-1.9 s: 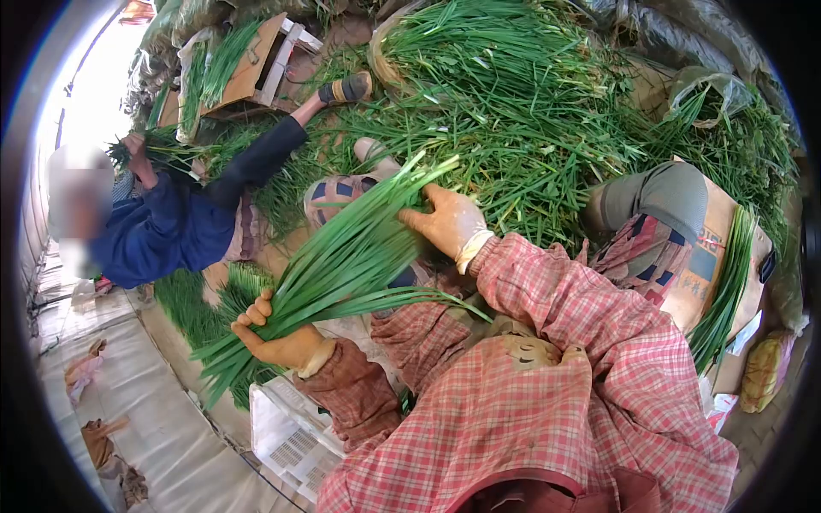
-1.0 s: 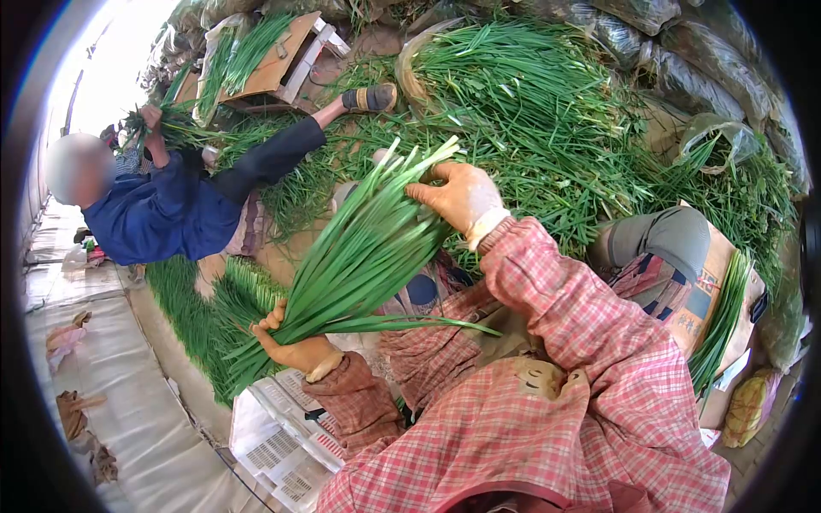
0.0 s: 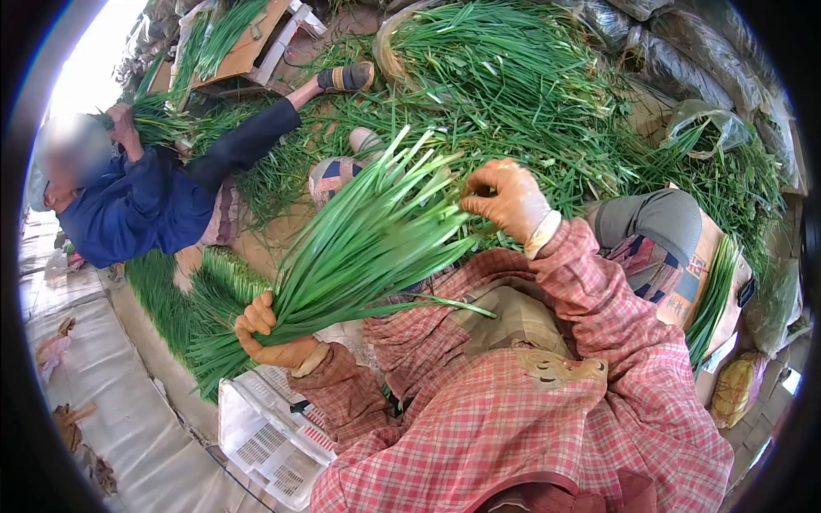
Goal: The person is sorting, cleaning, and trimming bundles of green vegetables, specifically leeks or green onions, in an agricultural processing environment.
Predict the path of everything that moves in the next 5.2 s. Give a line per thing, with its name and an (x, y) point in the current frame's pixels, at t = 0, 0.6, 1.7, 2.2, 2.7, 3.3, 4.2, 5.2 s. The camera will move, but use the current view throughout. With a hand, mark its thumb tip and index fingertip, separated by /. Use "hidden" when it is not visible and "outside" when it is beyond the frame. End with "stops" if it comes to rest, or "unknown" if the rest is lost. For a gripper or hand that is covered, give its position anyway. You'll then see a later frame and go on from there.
bunch of green leeks: (353, 250) (356, 260) (384, 261) (384, 262) (377, 239) (352, 245) (353, 242) (322, 270)
left hand: (235, 325)/(256, 337) (242, 322)/(259, 336) (266, 285)/(279, 300) (268, 292)/(280, 305) (266, 297)/(281, 302) (247, 312)/(259, 314) (284, 304)/(284, 304) (240, 311)/(241, 308)
right hand: (466, 204)/(475, 192) (453, 171)/(437, 150) (402, 172)/(380, 179) (461, 185)/(450, 173) (625, 112)/(630, 102) (474, 223)/(479, 206) (471, 199)/(466, 204) (376, 263)/(365, 246)

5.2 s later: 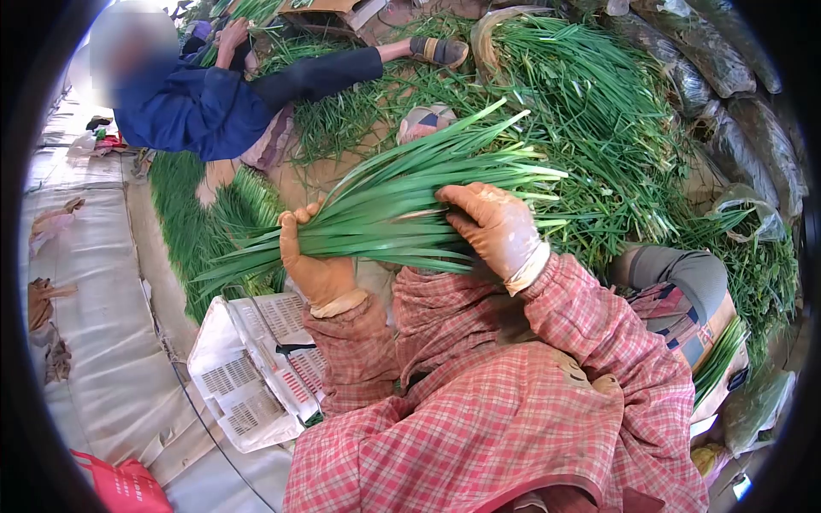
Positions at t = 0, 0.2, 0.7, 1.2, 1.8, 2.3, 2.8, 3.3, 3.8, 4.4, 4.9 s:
bunch of green leeks: (391, 208) (390, 208) (400, 205) (671, 224) (740, 264) (644, 262) (624, 269) (613, 281) (658, 259) (637, 242) (617, 299)
left hand: (287, 220)/(289, 218) (287, 220)/(291, 217) (267, 202)/(286, 204) (635, 369)/(656, 363) (644, 210)/(644, 173) (662, 229)/(642, 164) (638, 236)/(633, 217) outside (644, 226)/(649, 181) (641, 193)/(662, 179) (598, 214)/(619, 209)
right hand: (452, 219)/(448, 198) (438, 229)/(436, 215) (622, 265)/(626, 239) (707, 185)/(645, 140) (727, 334)/(707, 281) (615, 336)/(638, 269) (602, 337)/(623, 271) (601, 347)/(607, 301) (627, 322)/(654, 263) (719, 100)/(683, 62) (594, 199)/(594, 200)

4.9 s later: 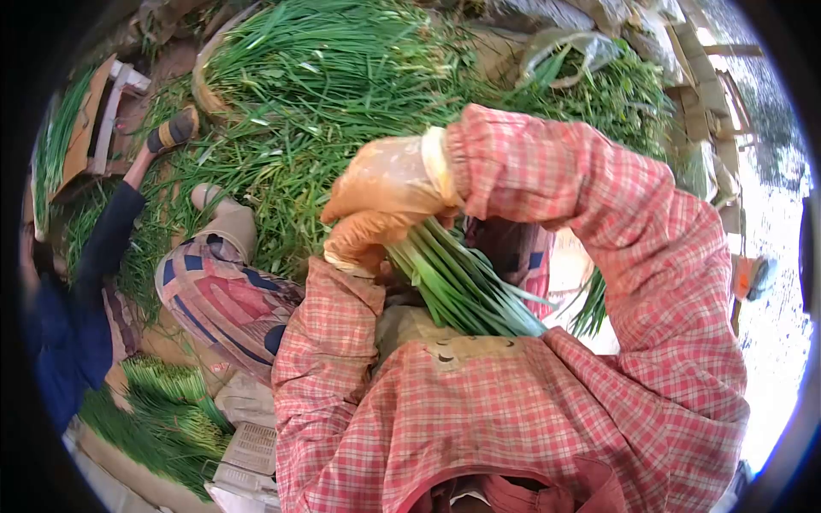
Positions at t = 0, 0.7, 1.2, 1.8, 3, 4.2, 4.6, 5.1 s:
bunch of green leeks: (455, 282) (211, 94) (234, 114) (150, 229) (75, 148) (181, 163) (179, 166) (166, 178)
left hand: (373, 220)/(397, 187) (66, 272)/(73, 265) unknown
right hand: (340, 244)/(352, 223) (635, 186)/(619, 170) (557, 173)/(578, 105) (553, 447)/(556, 459) outside (396, 132)/(396, 105) (254, 149)/(256, 90) (319, 191)/(314, 204)

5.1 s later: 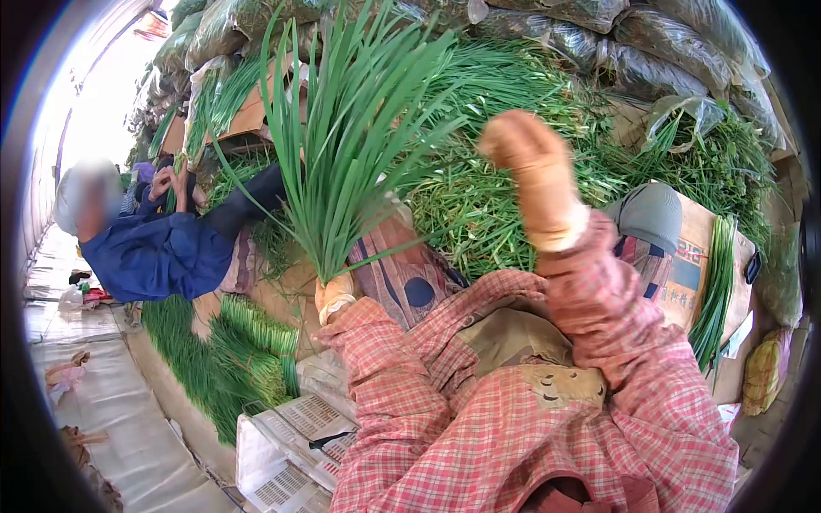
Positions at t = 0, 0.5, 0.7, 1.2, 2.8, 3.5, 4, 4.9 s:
bunch of green leeks: (346, 154) (349, 144) (348, 147) (343, 149) (363, 173) (776, 285) (710, 264) hidden
left hand: (312, 266)/(325, 258) (322, 257)/(329, 257) (327, 257)/(330, 259) (335, 256)/(332, 259) (271, 209)/(258, 202) (789, 201)/(787, 213) (540, 99)/(536, 100) (413, 91)/(410, 95)
right hand: (489, 136)/(483, 148) (457, 125)/(460, 93) (412, 177)/(419, 157) (431, 114)/(412, 99) (554, 146)/(568, 40) (767, 273)/(788, 226) (699, 255)/(725, 234) (423, 72)/(419, 58)

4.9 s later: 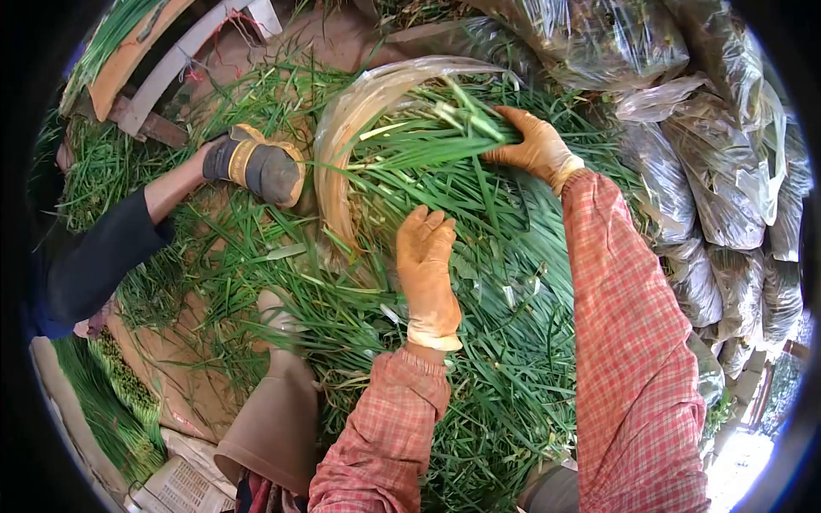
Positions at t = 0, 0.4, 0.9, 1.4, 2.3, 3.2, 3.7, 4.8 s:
bunch of green leeks: (449, 135) (441, 214) (419, 255) (415, 283) (409, 327) (406, 322) (428, 420) hidden
left hand: (444, 227)/(428, 211) (428, 204)/(398, 197) (412, 251)/(404, 235) (401, 308)/(389, 278) (424, 324)/(401, 286) (410, 311)/(401, 260) (308, 447)/(272, 379) unknown
right hand: (484, 158)/(492, 109) (471, 262)/(450, 211) (422, 278)/(413, 240) (262, 339)/(223, 285) (420, 367)/(436, 314) (584, 243)/(589, 217) (462, 498)/(506, 468) unknown

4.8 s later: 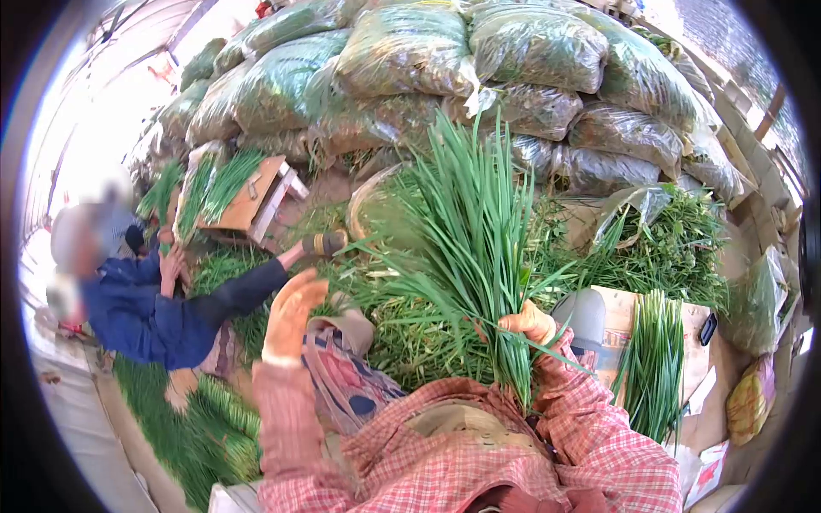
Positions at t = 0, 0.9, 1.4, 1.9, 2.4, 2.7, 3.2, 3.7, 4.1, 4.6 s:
bunch of green leeks: (481, 256) (440, 303) (440, 326) (382, 277) (354, 296) (394, 276) (384, 304) (354, 368) (338, 372) (327, 373)
left hand: (304, 300)/(311, 272) (414, 260)/(436, 209) (394, 246)/(403, 279) (360, 222)/(374, 259) (278, 230)/(303, 259) (375, 237)/(390, 234) (338, 280)/(365, 285) (259, 396)/(283, 396) (270, 422)/(280, 413) (325, 397)/(324, 402)
right hand: (501, 324)/(480, 305) (481, 360)/(459, 348) (486, 367)/(460, 356) (423, 306)/(429, 279) (574, 285)/(566, 282) (539, 294)/(549, 276) (464, 301)/(480, 275) (435, 344)/(434, 338) (466, 290)/(472, 287) (398, 321)/(398, 323)

